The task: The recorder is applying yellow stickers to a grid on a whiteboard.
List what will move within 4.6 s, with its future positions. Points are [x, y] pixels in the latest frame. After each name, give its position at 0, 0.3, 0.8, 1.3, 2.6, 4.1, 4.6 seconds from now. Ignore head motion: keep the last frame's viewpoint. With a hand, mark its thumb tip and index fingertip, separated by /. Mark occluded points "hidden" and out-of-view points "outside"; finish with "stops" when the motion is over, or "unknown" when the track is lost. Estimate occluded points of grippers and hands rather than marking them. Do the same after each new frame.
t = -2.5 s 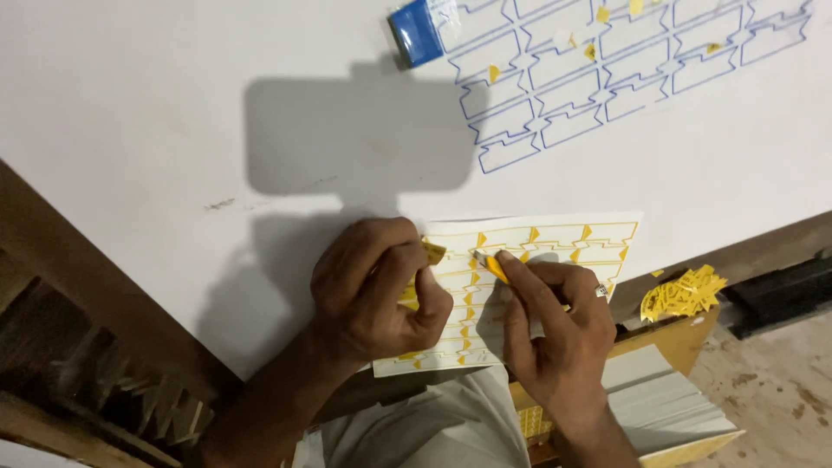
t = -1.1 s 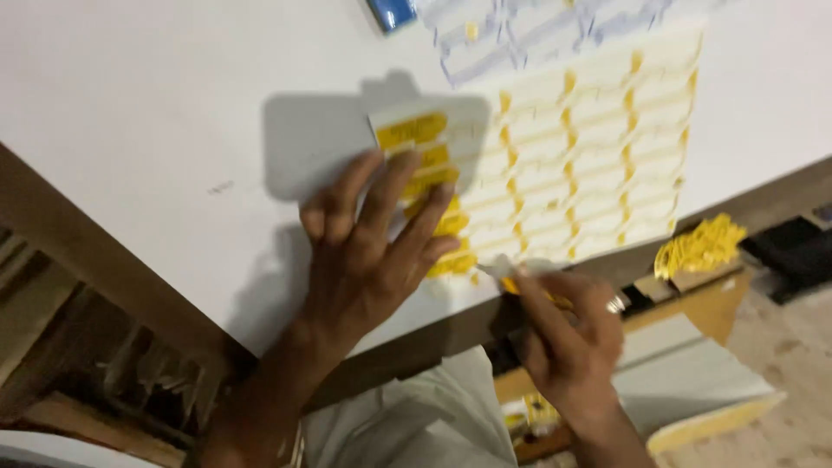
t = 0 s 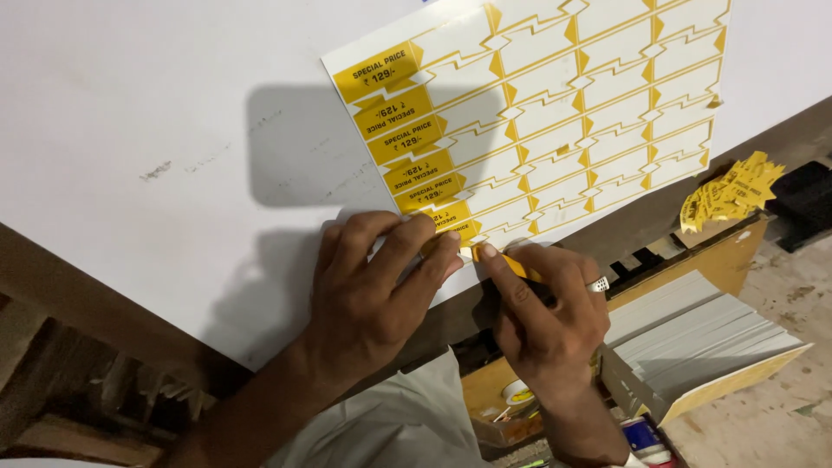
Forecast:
yellow utility knife: [515, 266] [519, 265] [532, 259] [503, 262] [516, 250] [685, 306] [634, 354]
white and yellow sticker sheet: [539, 110] [544, 105] [544, 114] [549, 111] [548, 113] [560, 95] [560, 95]
yellow price sticker: [460, 233] [460, 233] [446, 240] [444, 236] [445, 240] [659, 319] [594, 331]
left hand: [454, 271]/[452, 241] [454, 260]/[451, 240] [448, 258]/[443, 258] [442, 268]/[438, 243] [435, 259]/[436, 243] [600, 334]/[589, 304] [561, 349]/[573, 340]
right hand: [504, 291]/[487, 248] [512, 294]/[486, 245] [516, 275]/[502, 229] [465, 251]/[496, 196] [476, 241]/[527, 179] [629, 298]/[638, 294] [588, 340]/[591, 327]

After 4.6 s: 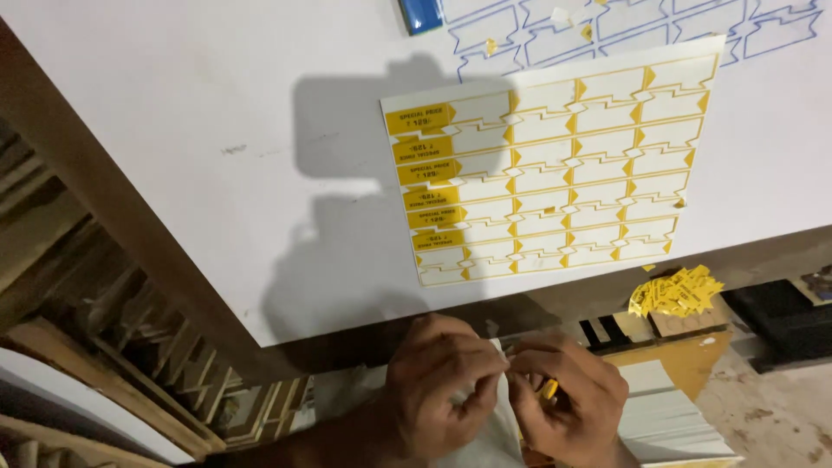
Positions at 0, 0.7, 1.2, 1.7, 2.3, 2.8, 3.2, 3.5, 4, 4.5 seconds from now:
yellow utility knife: [549, 389] [698, 328] [577, 325] [552, 271] [556, 248] [643, 242] [614, 189] [595, 209] [563, 102] [566, 91]
white and yellow sticker sheet: [549, 174] [549, 174] [549, 174] [549, 174] [549, 174] [548, 205] [535, 209] [536, 211] [513, 222] [513, 222]
tiny yellow sticker scrap: hidden [496, 317] [489, 284] [477, 242] [487, 219] [560, 212] [536, 166] [527, 183] [482, 71] [471, 58]
left hand: [492, 369]/[498, 361] [464, 324]/[478, 294] [462, 298]/[473, 274] [445, 265]/[452, 237] [441, 247]/[450, 212] [442, 235]/[442, 182] [430, 169]/[424, 117] [455, 161]/[448, 96] [431, 121]/[447, 74] [437, 126]/[458, 72]
right hand: [518, 370]/[520, 359] [660, 292]/[667, 298] [512, 314]/[525, 291] [493, 267]/[499, 250] [494, 243]/[506, 250] [571, 223]/[577, 219] [550, 184]/[553, 174] [539, 208]/[538, 202] [506, 93]/[509, 83] [505, 90]/[507, 80]

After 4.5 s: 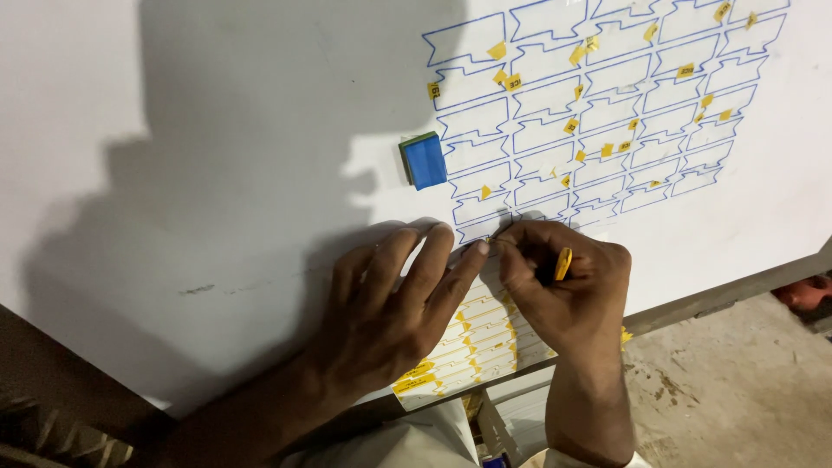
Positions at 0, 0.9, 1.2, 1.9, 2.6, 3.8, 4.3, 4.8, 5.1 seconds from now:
yellow utility knife: [563, 264] [586, 332] [558, 355] [474, 352] [458, 378] [466, 377] [466, 375] [498, 424] [635, 389]
white and yellow sticker sheet: [491, 322] [491, 322] [494, 325] [491, 323] [497, 288] [499, 292] [500, 309] [503, 302] [498, 297]
yellow price sticker: [417, 337] [417, 337] [417, 337] [417, 337] [417, 337] [417, 337] [382, 376] [458, 400] [610, 354]
left hand: [449, 285]/[473, 245] [445, 288]/[484, 252] [436, 358]/[456, 338] [404, 383]/[399, 363] [407, 384]/[401, 351] [403, 380]/[399, 362] [373, 405]/[365, 403] [413, 444]/outside [375, 367]/[382, 362]
right hand: [507, 248]/[506, 233] [543, 299]/[546, 281] [545, 359]/[559, 319] [485, 366]/[467, 343] [462, 396]/[442, 377] [458, 386]/[442, 370] [456, 380]/[448, 366] [447, 429]/[462, 377] [607, 371]/[669, 369]

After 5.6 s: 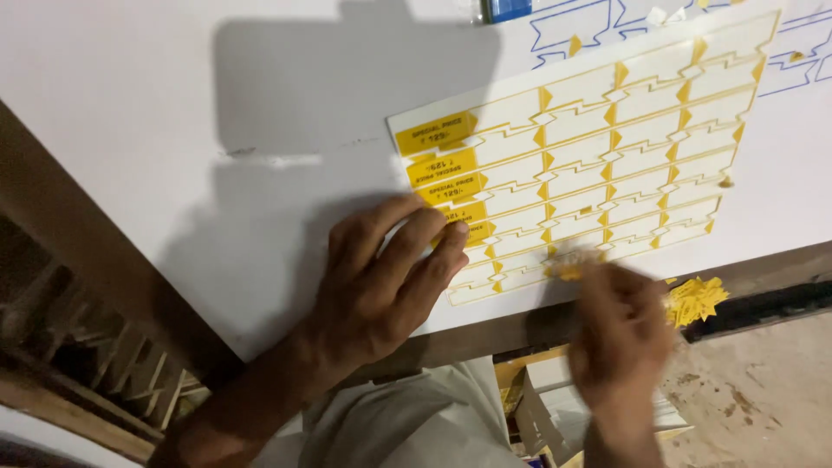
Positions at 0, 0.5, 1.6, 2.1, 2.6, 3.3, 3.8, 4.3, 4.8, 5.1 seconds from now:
yellow utility knife: [582, 273] [528, 277] [532, 280] [532, 278] [543, 277] [546, 255] [566, 239] [590, 329] [753, 331] [596, 265]
white and yellow sticker sheet: [578, 175] [580, 179] [589, 182] [591, 181] [583, 179] [579, 177] [586, 171] [577, 140] [587, 158] [591, 189]
yellow price sticker: [471, 233] [471, 233] [471, 233] [471, 233] [468, 230] [439, 264] [417, 276] [529, 310] [698, 314] hidden
left hand: [460, 260]/[460, 227] [458, 265]/[463, 232] [459, 268]/[471, 237] [461, 265]/[470, 235] [471, 264]/[466, 237] [429, 276]/[423, 272] [408, 272]/[394, 276] [484, 335]/[499, 361] [449, 219]/[433, 171] [459, 239]/[458, 198]
right hand: [598, 311]/[589, 263] [520, 305]/[505, 266] [524, 307]/[509, 262] [524, 310]/[510, 261] [533, 295]/[524, 254] [541, 267]/[541, 233] [570, 242]/[571, 221] [535, 341]/[567, 291] [697, 314]/[761, 307] [592, 302]/[586, 247]

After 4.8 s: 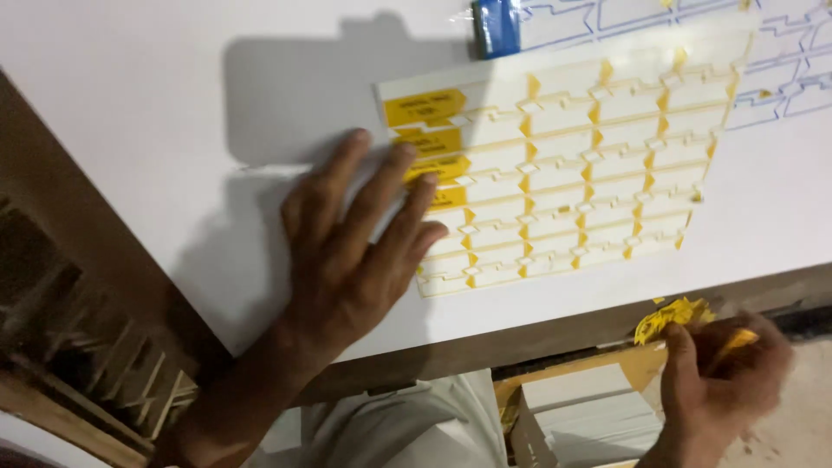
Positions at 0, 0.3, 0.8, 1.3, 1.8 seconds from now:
yellow utility knife: [736, 342] [578, 272] [511, 247] [516, 247] [526, 248]
white and yellow sticker sheet: [566, 172] [569, 200] [565, 198] stops
yellow price sticker: [445, 199] [445, 199] [445, 199] [429, 199] [395, 211]
left hand: [436, 225]/[419, 180] [446, 244]/[443, 206] [442, 244]/[437, 205] [449, 241]/[441, 208] [416, 231]/[410, 221]
right hand: [682, 324]/[743, 319] [576, 309]/[567, 255] [515, 285]/[478, 229] [516, 278]/[482, 221] [517, 271]/[490, 220]

